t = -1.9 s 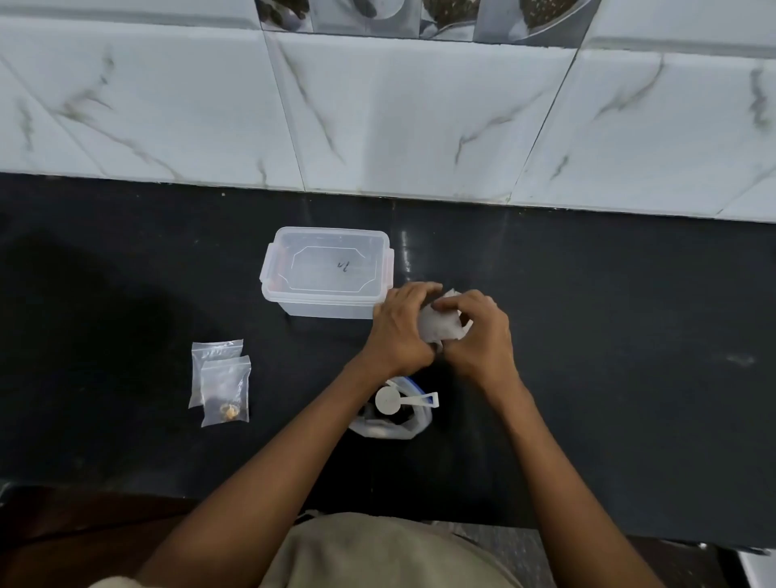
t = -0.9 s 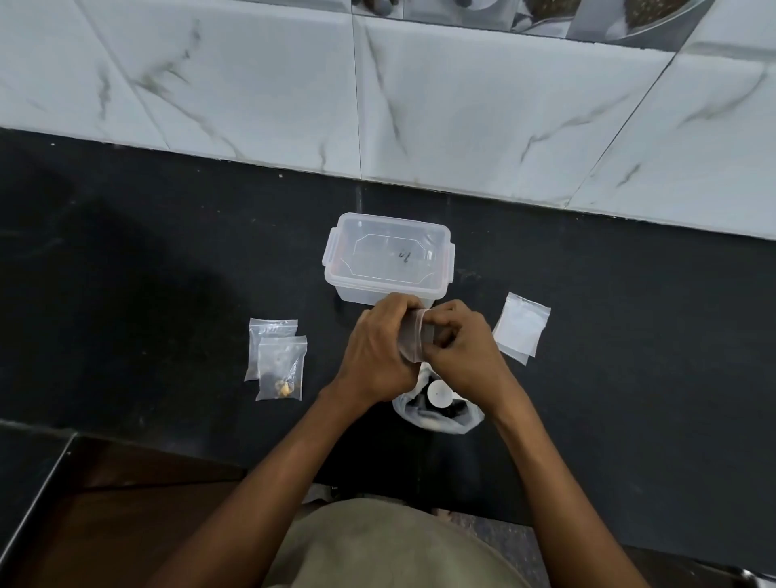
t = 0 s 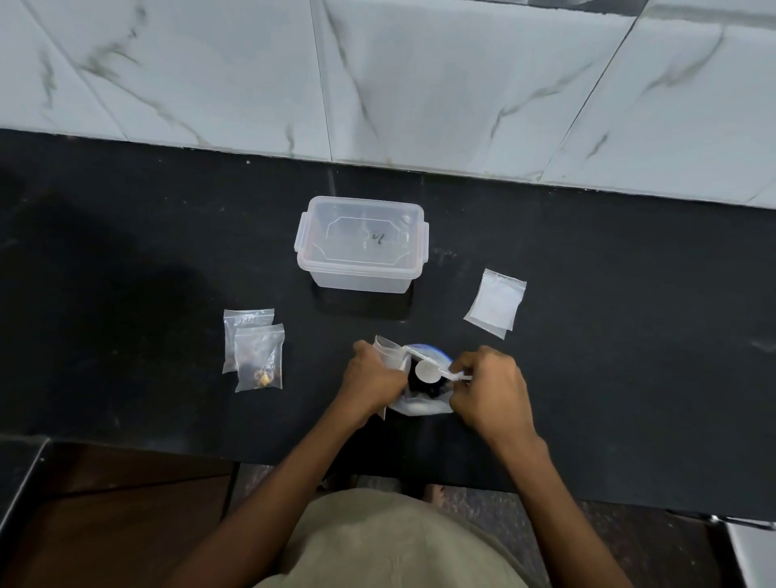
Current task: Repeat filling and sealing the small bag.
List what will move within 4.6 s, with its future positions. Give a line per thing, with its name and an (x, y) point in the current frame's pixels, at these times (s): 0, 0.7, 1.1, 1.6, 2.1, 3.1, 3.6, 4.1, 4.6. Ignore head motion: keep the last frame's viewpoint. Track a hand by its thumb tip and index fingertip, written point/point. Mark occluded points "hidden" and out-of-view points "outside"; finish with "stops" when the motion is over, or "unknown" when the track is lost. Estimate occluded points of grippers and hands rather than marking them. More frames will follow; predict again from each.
small clear zip bag: (389, 359) (388, 356) (391, 357) (391, 359) (383, 347) (378, 340) (395, 339) (400, 335) (394, 327)
white plastic measuring scoop: (436, 373) (438, 376) (433, 382) (428, 386) (436, 371) (417, 387) (431, 326) (420, 329) (403, 317)
left hand: (402, 377)/(375, 354) (408, 379)/(414, 363) (404, 380)/(416, 362) (407, 381)/(414, 377) (401, 368)/(396, 348) (398, 351)/(389, 331) (409, 357)/(401, 330) (419, 346)/(404, 319) (420, 328)/(398, 308)
right hand: (469, 391)/(453, 372) (455, 400)/(463, 403) (455, 393)/(454, 397) (456, 386)/(445, 386) (453, 387)/(452, 386) (437, 401)/(438, 400) (452, 348)/(455, 344) (438, 350)/(435, 346) (428, 341)/(430, 339)

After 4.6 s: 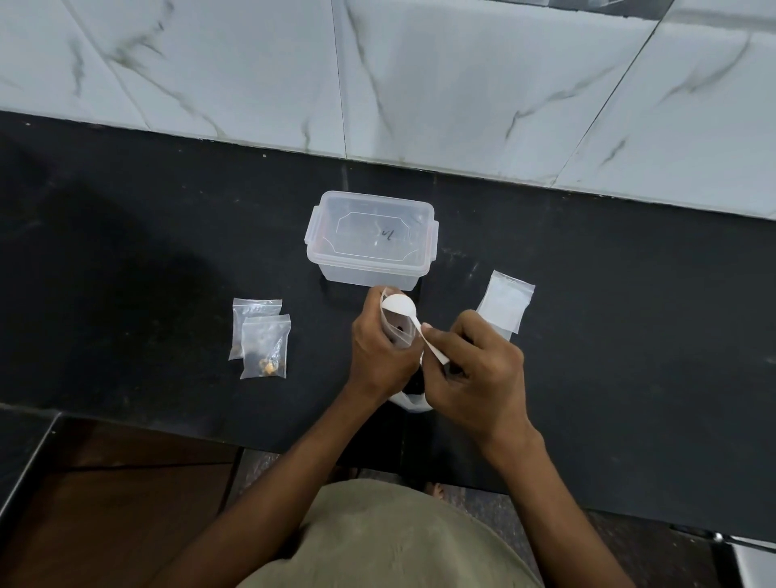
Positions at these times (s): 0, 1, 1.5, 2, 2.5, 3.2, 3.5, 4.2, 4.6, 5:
small clear zip bag: (399, 323) (372, 356) (373, 353) (372, 349) (375, 349) (394, 348) (391, 342) (393, 332) (372, 329) (388, 341)
white plastic measuring scoop: (409, 313) (429, 373) (430, 375) (434, 377) (429, 368) (406, 337) (398, 333) (424, 321) (426, 369) (434, 374)
large blue-zip bag of dark pieces: (415, 388) (410, 371) (413, 368) (415, 367) (414, 367) (412, 377) stops
left hand: (424, 324)/(403, 304) (401, 374)/(374, 368) (399, 381)/(401, 357) (389, 375)/(375, 351) (388, 369)/(369, 349) (422, 355)/(392, 330) (427, 345)/(394, 321) (420, 341)/(393, 320) (391, 342)/(373, 322) (406, 356)/(387, 333)
right hand: (432, 337)/(434, 334) (438, 392)/(446, 398) (447, 396)/(448, 403) (448, 391)/(450, 392) (440, 383)/(448, 385) (421, 358)/(422, 357) (425, 356)/(423, 358) (431, 345)/(435, 346) (439, 386)/(439, 390) (445, 397)/(457, 399)

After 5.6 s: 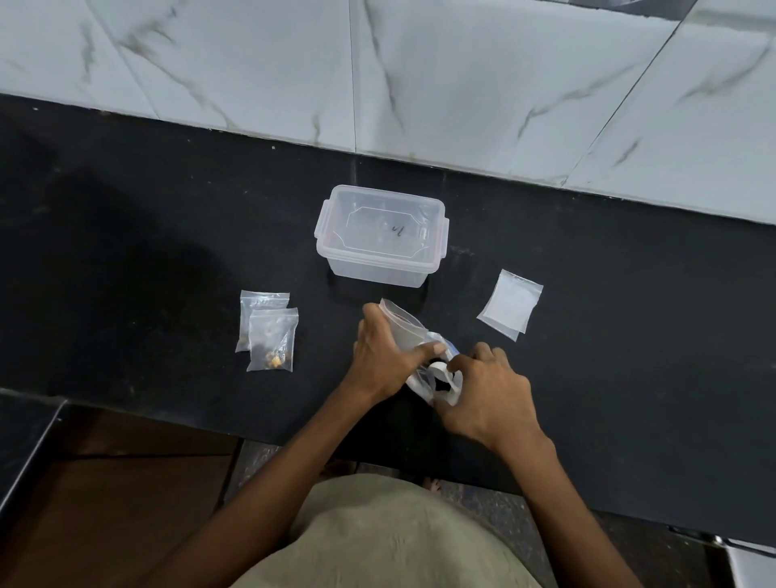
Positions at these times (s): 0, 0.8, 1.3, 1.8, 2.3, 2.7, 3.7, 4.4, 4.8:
small clear zip bag: (406, 330) (420, 333) (434, 321) (425, 327) (406, 331) (398, 335) (363, 333) (290, 361) (265, 335)
left hand: (444, 345)/(393, 320) (426, 327)/(416, 316) (412, 320)/(417, 328) (413, 312)/(417, 313) (403, 313)/(402, 311) (396, 321)/(397, 318) (348, 317)/(346, 309) (261, 362)/(254, 353) (282, 367)/(281, 342)
right hand: (433, 397)/(448, 370) (443, 341)/(453, 319) (453, 311)/(456, 314) (438, 317)/(443, 306) (417, 318)/(421, 315) (407, 324)/(411, 324) (391, 326)/(394, 327) (310, 336)/(317, 341) (290, 319)/(288, 317)

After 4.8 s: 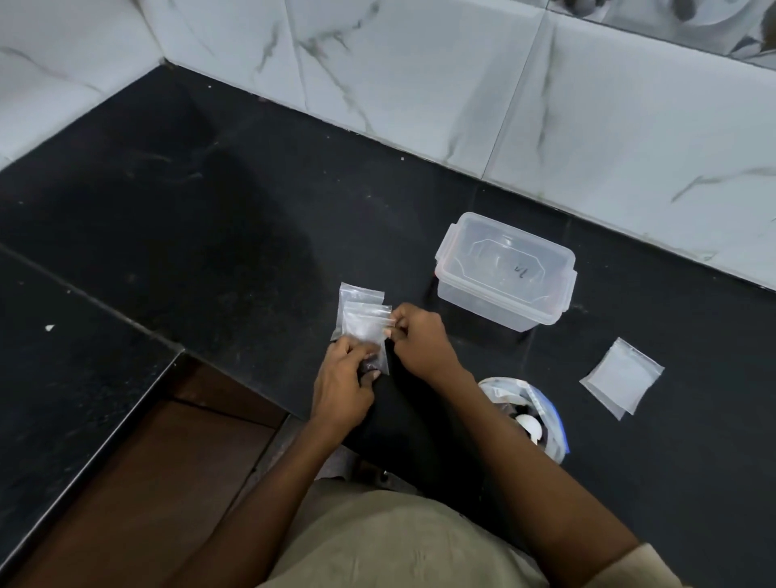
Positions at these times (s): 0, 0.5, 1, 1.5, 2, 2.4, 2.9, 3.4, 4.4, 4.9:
small clear zip bag: (367, 341) (371, 315) stops
small clear zip bag: (624, 375) (624, 375) (624, 375) (626, 373) (617, 375) (609, 348) (548, 363) (531, 357) (481, 373) (485, 379)
white plastic measuring scoop: (529, 429) (529, 429) (529, 429) (529, 429) (529, 429) (529, 429) (529, 429) (529, 429) (531, 437) (551, 422)
left hand: (373, 375)/(378, 351) (396, 354)/(403, 335) (540, 393)/(556, 376) (550, 392)/(557, 384) (547, 391)/(554, 382) (576, 373)/(564, 340) (565, 363)/(563, 360) (550, 375)/(550, 365) (506, 404)/(476, 365) (505, 395)/(488, 369)
right hand: (393, 332)/(392, 329) (417, 346)/(411, 315) (611, 397)/(617, 375) (620, 407)/(610, 395) (633, 404)/(645, 393) (625, 379)/(635, 379) (584, 377)/(605, 345) (562, 366)/(556, 355) (514, 460)/(526, 433) (574, 451)/(567, 443)

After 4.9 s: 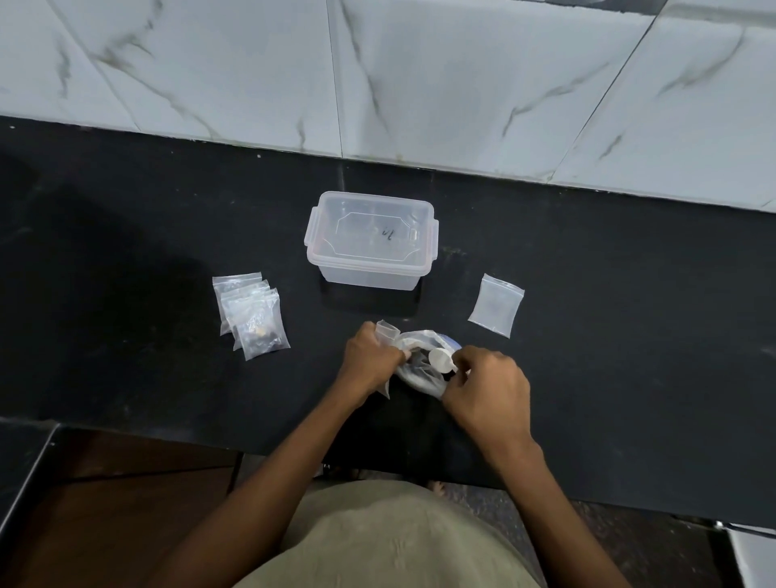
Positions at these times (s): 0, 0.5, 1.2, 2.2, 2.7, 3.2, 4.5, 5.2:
small clear zip bag: (387, 343) (389, 345) (381, 350) (389, 339) (396, 356) (393, 348) (401, 361) (395, 362)
white plastic measuring scoop: (443, 361) (428, 362) (427, 367) (440, 350) (442, 350) (444, 363) stops
left hand: (405, 352)/(387, 333) (411, 349)/(393, 333) (406, 357)/(401, 347) (415, 331)/(402, 324) (432, 334)/(392, 343) (418, 360)/(399, 343) (412, 371)/(426, 353) (416, 364)/(425, 351)
right hand: (465, 379)/(458, 375) (444, 371)/(439, 363) (447, 375)/(436, 375) (466, 363)/(459, 362) (454, 371)/(453, 375) (460, 376)/(450, 372) (454, 361)/(461, 359) (456, 367)/(451, 361)

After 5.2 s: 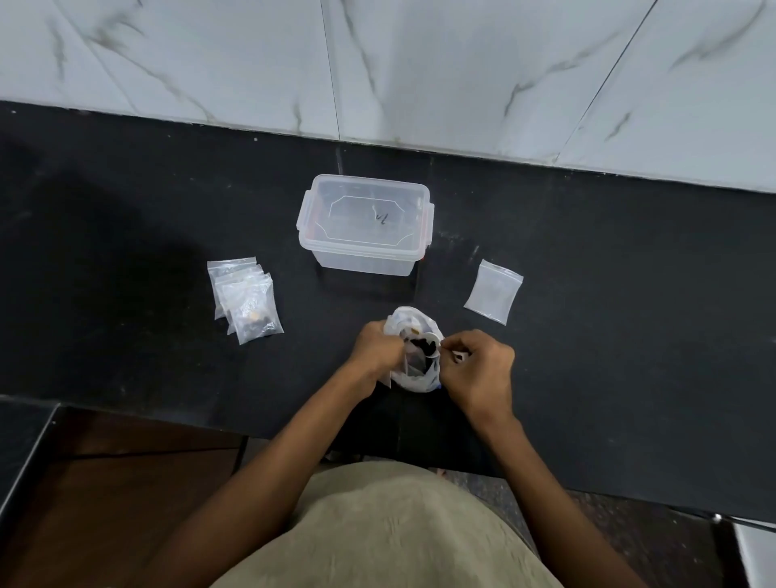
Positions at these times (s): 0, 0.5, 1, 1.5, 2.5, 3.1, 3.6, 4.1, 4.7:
small clear zip bag: (387, 348) (381, 341) (385, 330) (386, 328) (377, 326) (381, 326) (384, 320) (367, 305) (370, 301)
white plastic measuring scoop: (432, 348) (429, 353) (438, 345) (435, 343) (413, 318) (402, 320) (391, 317) (368, 303) (372, 294)
large blue-zip bag of dark pieces: (415, 349) (413, 349) (416, 349) (413, 349) (390, 370) stops
left hand: (408, 350)/(417, 337) (395, 349)/(408, 341) (394, 333)/(395, 322) (405, 353)/(388, 327) (404, 327)/(367, 308) (406, 331)/(375, 309) (407, 319)/(380, 306) (394, 305)/(362, 291) (396, 304)/(366, 288)
right hand: (448, 354)/(443, 348) (449, 350)/(445, 346) (452, 345)/(462, 342) (450, 341)/(459, 340) (430, 319)/(440, 318) (418, 318)/(430, 318) (411, 324)/(408, 322) (405, 325)/(392, 317) (412, 317)/(404, 303)

